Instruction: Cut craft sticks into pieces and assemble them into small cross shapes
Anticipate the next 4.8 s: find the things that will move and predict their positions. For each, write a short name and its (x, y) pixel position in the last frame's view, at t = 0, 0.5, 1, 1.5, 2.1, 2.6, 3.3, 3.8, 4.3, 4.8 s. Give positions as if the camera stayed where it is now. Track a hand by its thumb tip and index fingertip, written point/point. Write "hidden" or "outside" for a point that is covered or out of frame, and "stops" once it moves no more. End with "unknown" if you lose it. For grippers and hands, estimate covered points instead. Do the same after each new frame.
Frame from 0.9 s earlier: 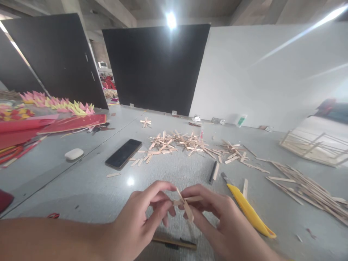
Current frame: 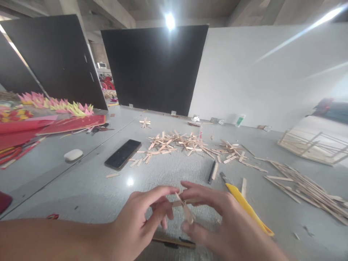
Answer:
craft stick cross: (184, 205) (182, 201) (182, 199) (172, 208) (174, 214) (173, 213) (170, 215) (169, 214) (170, 206) (188, 184)
left hand: (169, 203)/(179, 194) (167, 196)/(176, 196) (173, 203)/(169, 186) (175, 189)/(168, 209) (178, 199)/(168, 215) (177, 198)/(167, 214) (174, 194)/(167, 209) (174, 196)/(165, 208) (173, 185)/(166, 204) (160, 177)/(161, 178)
right hand: (187, 219)/(182, 196) (199, 209)/(186, 213) (203, 222)/(183, 213) (196, 225)/(181, 228) (200, 218)/(180, 208) (181, 226)/(175, 207) (195, 217)/(188, 219) (186, 215)/(188, 224) (184, 227)/(180, 228) (200, 178)/(201, 188)

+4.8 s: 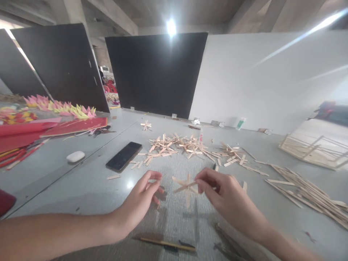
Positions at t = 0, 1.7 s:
left hand: (160, 179)/(162, 181) (174, 192)/(171, 207)
right hand: (200, 181)/(201, 191) (182, 255)/outside

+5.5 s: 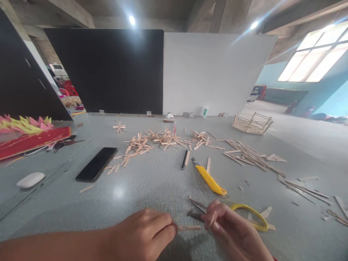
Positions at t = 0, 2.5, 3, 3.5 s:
notched wooden craft sticks: (188, 228) (188, 232) (192, 235) (190, 234)
left hand: (168, 234)/(172, 239) (169, 229)/(184, 213) (176, 231)/(192, 226) (180, 243)/(192, 230)

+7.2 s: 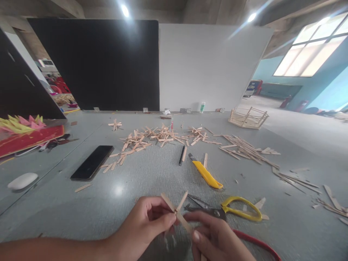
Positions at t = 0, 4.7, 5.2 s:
notched wooden craft sticks: (177, 214) (183, 233) (179, 217)
left hand: (181, 214)/(177, 220) (183, 227)/(177, 222) (181, 211)/(174, 223)

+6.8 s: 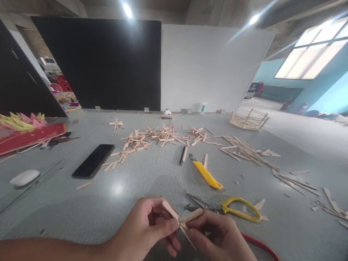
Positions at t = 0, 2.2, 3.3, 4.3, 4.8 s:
notched wooden craft sticks: (181, 221) (185, 208) (156, 182) (137, 173) (150, 189)
left hand: (185, 221)/(179, 228) (177, 223)/(174, 196) (158, 181)/(159, 195) (140, 174)/(142, 174) (145, 180)/(147, 187)

